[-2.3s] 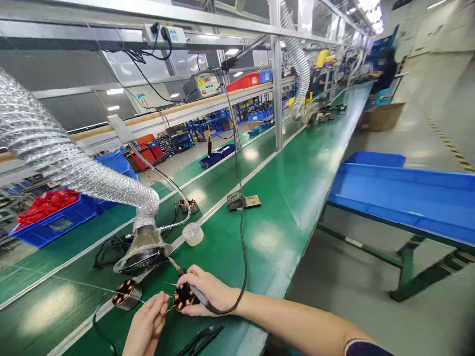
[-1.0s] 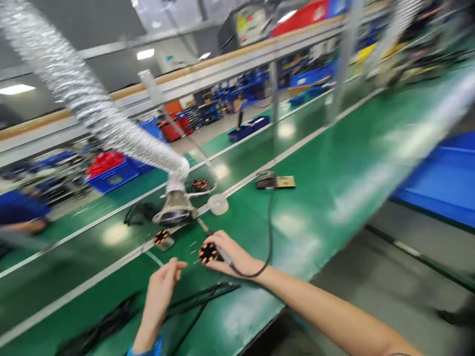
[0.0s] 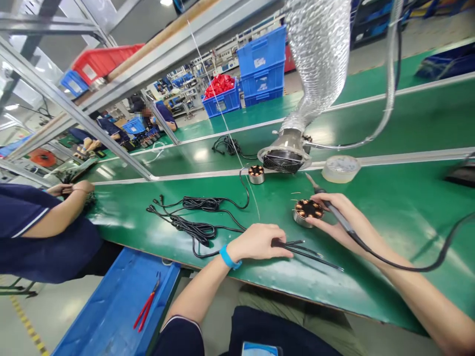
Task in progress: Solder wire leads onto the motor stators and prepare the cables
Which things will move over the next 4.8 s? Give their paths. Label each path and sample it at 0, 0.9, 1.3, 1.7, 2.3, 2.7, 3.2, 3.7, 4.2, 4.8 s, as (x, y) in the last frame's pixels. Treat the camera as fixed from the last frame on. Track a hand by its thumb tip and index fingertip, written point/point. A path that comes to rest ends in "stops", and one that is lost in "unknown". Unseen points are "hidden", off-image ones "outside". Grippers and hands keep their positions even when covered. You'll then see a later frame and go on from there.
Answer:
soldering iron: (335, 214) (337, 215) (341, 214) (343, 204) (331, 203) (331, 209) (322, 216) (319, 212) (367, 224) (358, 223)
bundled black power cable: (193, 229) (199, 228) (219, 230) (221, 224) (223, 212) (217, 211) (215, 212) (222, 209) stops
thin silver solder wire: (226, 121) (226, 121) (226, 121) (245, 119) (236, 111) (232, 111) (230, 110) (224, 116) (227, 109) (225, 111)
left hand: (294, 257)/(283, 246) (302, 243)/(299, 234) (296, 198)/(299, 202) (304, 204)/(303, 205) (300, 203)/(299, 208) (294, 199)/(292, 203) (295, 209)/(296, 210) (295, 203)/(290, 208) (288, 196)/(282, 201) (288, 196)/(282, 200)
right hand: (307, 216)/(312, 197) (309, 217)/(315, 199) (311, 214)/(315, 195) (311, 196)/(315, 181) (307, 200)/(311, 189) (303, 201)/(310, 192) (298, 207)/(300, 197) (300, 203)/(298, 194) (336, 202)/(322, 207) (323, 200)/(311, 209)

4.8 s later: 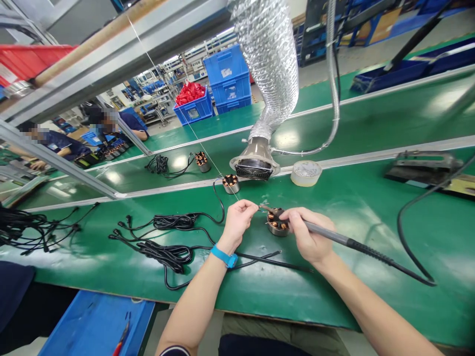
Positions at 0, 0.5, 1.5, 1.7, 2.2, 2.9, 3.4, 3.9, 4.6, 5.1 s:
soldering iron: (324, 232) (332, 229) (285, 216) (282, 219) (279, 220) (335, 243) (327, 241) (331, 240) (336, 243) (337, 244)
right hand: (291, 211)/(281, 220) (303, 210)/(291, 215) (272, 210)/(266, 198) (269, 210)/(260, 198) (268, 211)/(259, 202) (301, 224)/(289, 229) (296, 223)/(285, 230) (299, 221)/(287, 227) (302, 222)/(289, 227) (304, 223)/(291, 227)

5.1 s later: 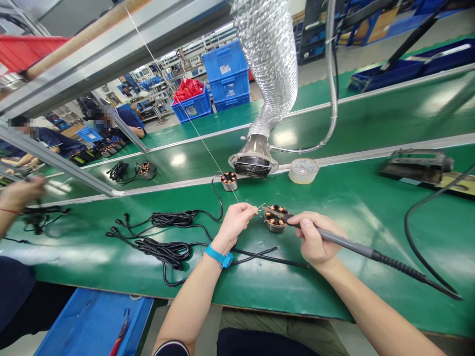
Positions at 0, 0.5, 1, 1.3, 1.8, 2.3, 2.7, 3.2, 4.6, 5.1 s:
soldering iron: (334, 238) (330, 236) (280, 216) (334, 227) (325, 238) (329, 237) (336, 237) stops
right hand: (302, 218)/(289, 222) (299, 216)/(286, 216) (268, 210)/(261, 198) (302, 209)/(292, 207) (292, 220)/(283, 225) (297, 219)/(286, 223) (303, 217)/(290, 221) stops

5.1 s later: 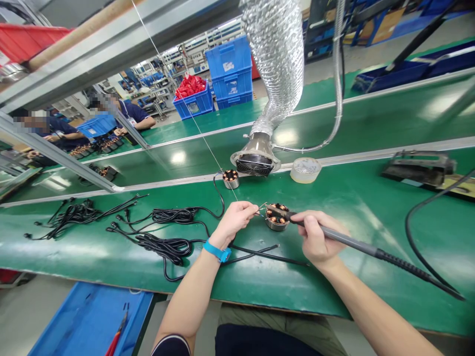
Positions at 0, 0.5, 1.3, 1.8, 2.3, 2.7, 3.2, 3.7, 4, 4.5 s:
soldering iron: (338, 236) (340, 237) (324, 234) (284, 217) (280, 222) (282, 224) (289, 221) (295, 218) (304, 222) (334, 262)
right hand: (306, 216)/(292, 219) (307, 217)/(292, 219) (297, 214)/(286, 209) (270, 211)/(265, 195) (269, 214)/(261, 202) (269, 217)/(262, 205) (275, 215)/(269, 203) (279, 211)/(278, 199) (285, 211)/(284, 201) (305, 235)/(290, 237)

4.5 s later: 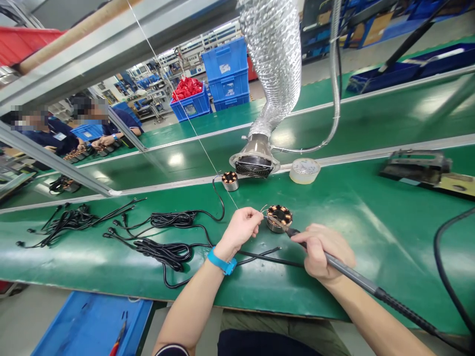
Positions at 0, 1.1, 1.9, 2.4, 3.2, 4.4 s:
soldering iron: (338, 265) (340, 257) (346, 255) (348, 255) (349, 252) (348, 256)
thin silver solder wire: (183, 109) (185, 111) (185, 111) (185, 110) (187, 114) (190, 120)
right hand: (307, 238)/(292, 240) (310, 232)/(294, 236) (320, 229)/(299, 234) (324, 228)/(302, 230) (326, 227)/(304, 227) (324, 230)/(304, 230)

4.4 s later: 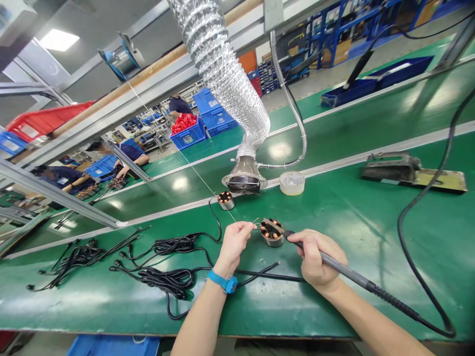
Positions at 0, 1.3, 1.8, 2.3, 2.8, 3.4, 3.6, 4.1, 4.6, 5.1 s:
soldering iron: (330, 261) (276, 231) (280, 226) (283, 226) (283, 227) (283, 228) (283, 228) (285, 228) (327, 248) (319, 252)
thin silver solder wire: (182, 154) (177, 153) (178, 153) (177, 151) (178, 152) (177, 151) (177, 149) (175, 151) (173, 149) (172, 147)
right hand: (305, 238)/(289, 241) (265, 226)/(261, 215) (265, 224)/(262, 210) (265, 223)/(264, 208) (266, 224)/(265, 209) (266, 224)/(265, 210) (267, 225)/(266, 210) (267, 225)/(267, 210) (300, 228)/(287, 236) (289, 234)/(279, 242)

